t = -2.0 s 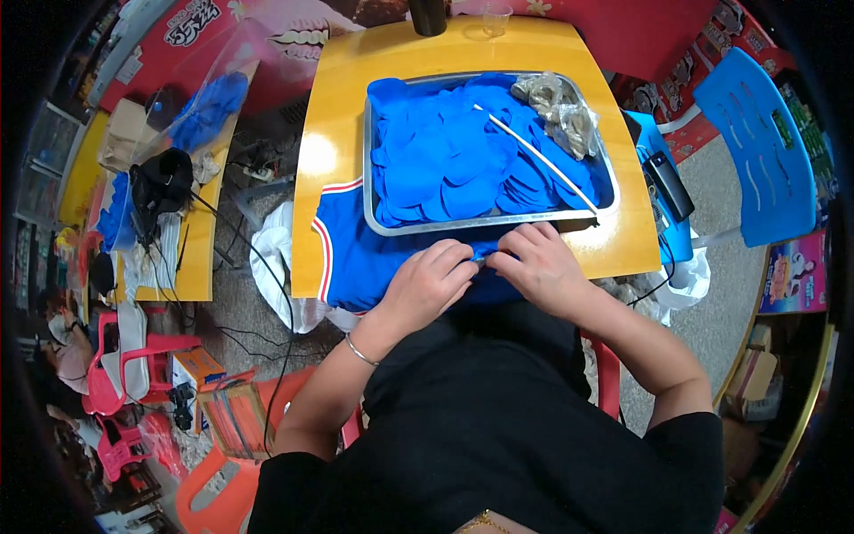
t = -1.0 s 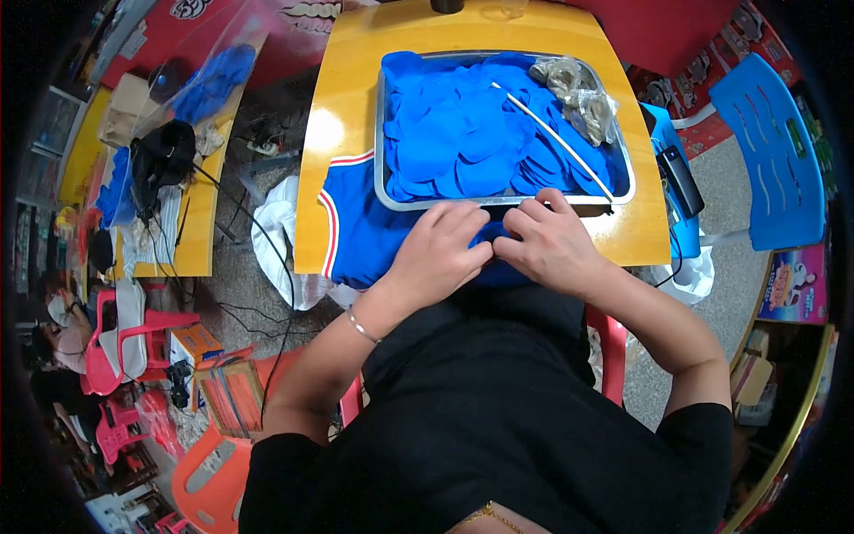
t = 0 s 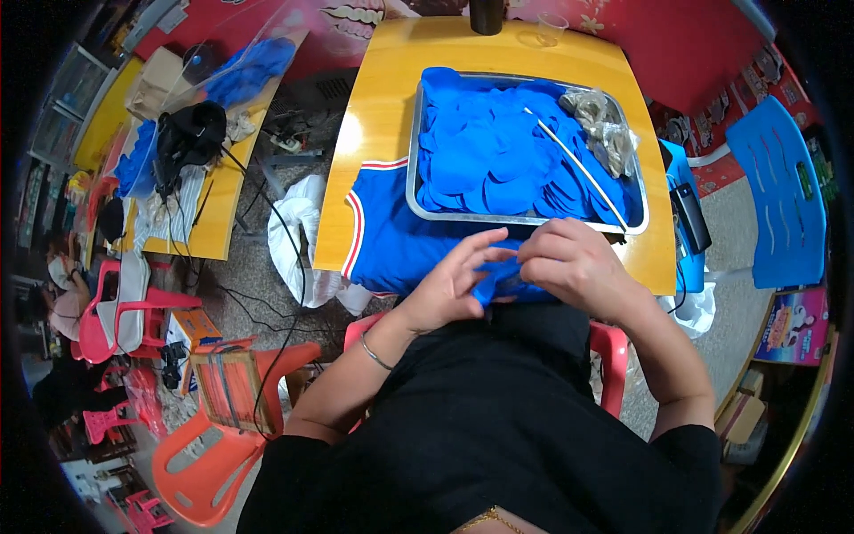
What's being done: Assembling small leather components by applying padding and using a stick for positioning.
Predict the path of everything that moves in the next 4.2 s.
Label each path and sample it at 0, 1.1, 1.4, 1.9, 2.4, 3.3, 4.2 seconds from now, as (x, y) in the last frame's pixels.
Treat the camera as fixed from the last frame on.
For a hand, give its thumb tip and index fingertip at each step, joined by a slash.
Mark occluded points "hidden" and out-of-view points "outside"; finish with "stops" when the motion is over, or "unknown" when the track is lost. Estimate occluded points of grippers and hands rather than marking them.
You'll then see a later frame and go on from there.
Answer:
small blue fabric pouch: (498, 278) (500, 230) (515, 244) (500, 239) (485, 235) (495, 246) (530, 225)
left hand: (498, 295)/(510, 224) (424, 201)/(501, 177) (428, 196)/(508, 179) (463, 206)/(518, 197) (502, 248)/(508, 204) (499, 247)/(509, 220) (534, 234)/(531, 212)
right hand: (540, 279)/(539, 271) (545, 225)/(549, 214) (547, 231)/(553, 216) (520, 229)/(520, 212) (527, 253)/(523, 232) (524, 263)/(533, 239) (555, 245)/(555, 228)

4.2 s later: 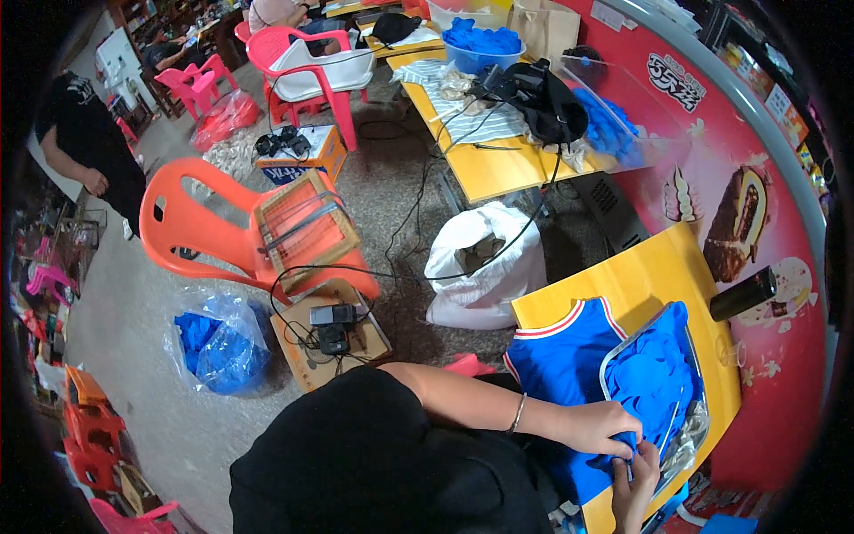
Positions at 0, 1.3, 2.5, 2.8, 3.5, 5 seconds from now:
small blue fabric pouch: (627, 443) (630, 446) (627, 427) (623, 427) (607, 385) (614, 388)
thin pale stick: (670, 427) (670, 427) (670, 427) (670, 427) (684, 423) (604, 411)
left hand: (630, 452)/(636, 439) (638, 387)/(659, 422) (624, 437)/(640, 422) (620, 434)/(631, 424) (624, 350)/(636, 369) (633, 351)/(644, 362)
right hand: (620, 464)/(630, 457) (657, 468)/(662, 462) (628, 453)/(643, 448) (617, 459)/(636, 452) (667, 463)/(676, 453) (594, 450)/(603, 437)

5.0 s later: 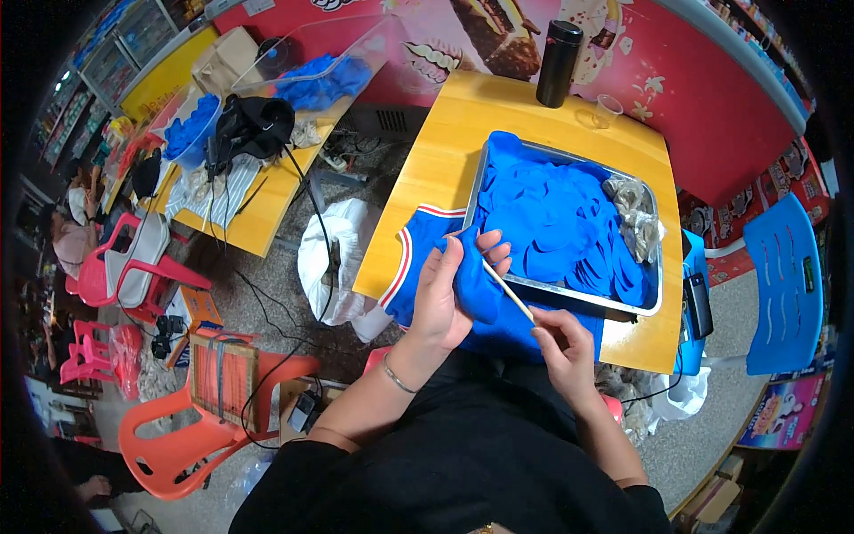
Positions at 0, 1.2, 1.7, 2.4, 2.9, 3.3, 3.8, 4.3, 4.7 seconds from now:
small blue fabric pouch: (472, 278) (468, 273) (467, 273) (469, 269) (465, 270) (465, 271) (469, 264) (470, 259) (463, 264)
left hand: (452, 235)/(477, 228) (448, 238)/(477, 218) (463, 246)/(461, 215) (465, 238)/(479, 220) (454, 234)/(473, 223) (444, 236)/(476, 225) (453, 236)/(466, 216) (455, 231)/(470, 216) (436, 231)/(461, 218)
right hand: (539, 327)/(534, 310) (535, 314)/(530, 299) (532, 313)/(529, 299) (535, 316)/(531, 302) (524, 320)/(517, 310) (530, 313)/(526, 299) (515, 314)/(511, 302) (525, 306)/(520, 292) (514, 313)/(508, 300)

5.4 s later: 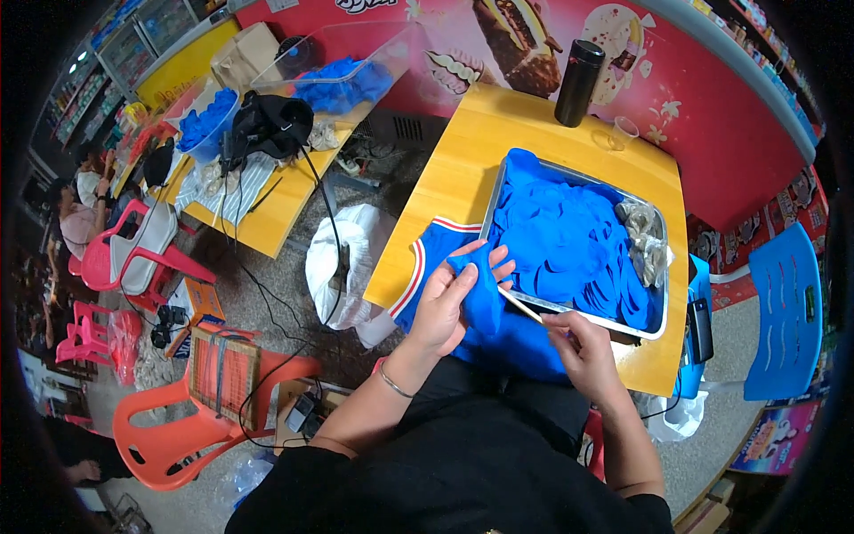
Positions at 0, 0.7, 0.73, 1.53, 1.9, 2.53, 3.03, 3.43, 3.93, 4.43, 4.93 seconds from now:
small blue fabric pouch: (480, 290) (486, 303) (485, 304) (487, 299) (485, 298) (486, 299) (487, 290) (490, 295) (488, 290) (489, 290) (488, 327)
thin pale stick: (522, 306) (528, 309) (528, 310) (528, 305) (526, 307) (523, 314) (524, 321) (525, 315) (511, 321) (514, 316) (539, 342)
left hand: (476, 259)/(488, 237) (472, 255)/(506, 252) (471, 256)/(506, 252) (487, 271)/(497, 250) (483, 269)/(494, 248) (490, 269)/(501, 254) (479, 259)/(497, 246) (487, 265)/(505, 248) (479, 255)/(494, 241) (482, 253)/(501, 245) (509, 294)/(534, 298)
right hand: (559, 330)/(552, 318) (566, 332)/(559, 320) (565, 330)/(558, 318) (568, 329)/(559, 313) (569, 332)/(562, 317) (552, 336)/(550, 321) (546, 345)/(542, 331) (547, 336)/(543, 322) (522, 334)/(516, 325) (530, 334)/(526, 324) (586, 342)/(583, 338)

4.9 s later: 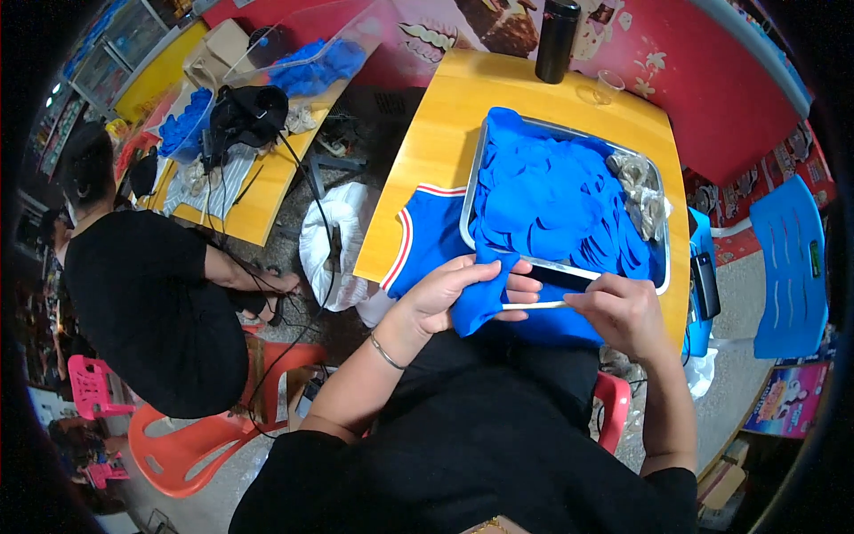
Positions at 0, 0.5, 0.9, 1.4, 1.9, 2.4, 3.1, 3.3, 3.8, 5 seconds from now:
small blue fabric pouch: (480, 294) (484, 256) (482, 261) (472, 258) (470, 263) (459, 252) (488, 244) (507, 255) (533, 243) (565, 224)
thin pale stick: (536, 306) (542, 277) (538, 273) (528, 274) (521, 286) (527, 256) (600, 181) stops
left hand: (499, 257)/(526, 259) (442, 245)/(486, 221) (461, 242)/(486, 224) (458, 234)/(477, 221) (447, 225)/(478, 216) (444, 221)/(461, 215) (476, 225)/(489, 206) (494, 236)/(506, 224) (516, 216)/(528, 205) (562, 206)/(570, 196)
right hand: (585, 302)/(581, 297) (581, 304)/(573, 292) (589, 303)/(583, 285) (571, 297)/(567, 283) (564, 303)/(559, 290) (579, 285)/(578, 272) (511, 258)/(516, 244) (520, 261)/(527, 239) (552, 275)/(562, 248) (590, 219)/(587, 204)

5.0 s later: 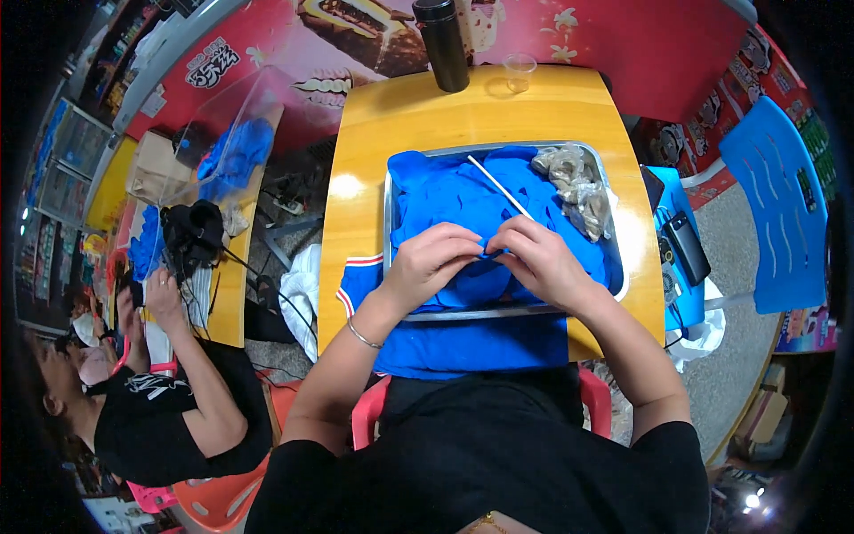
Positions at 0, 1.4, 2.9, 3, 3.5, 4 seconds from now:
small blue fabric pouch: (480, 274) (472, 271) (486, 232) (559, 254) (590, 260) (560, 209)
left hand: (474, 255)/(478, 244) (470, 250)/(465, 240) (419, 210)/(492, 199) (419, 212)/(495, 204) (434, 205)/(516, 196) (498, 220)/(550, 213)
right hand: (509, 257)/(499, 246) (491, 251)/(499, 243) (509, 238)/(522, 231) (539, 237)/(549, 234) (573, 246)/(586, 230) (570, 205)/(586, 211)

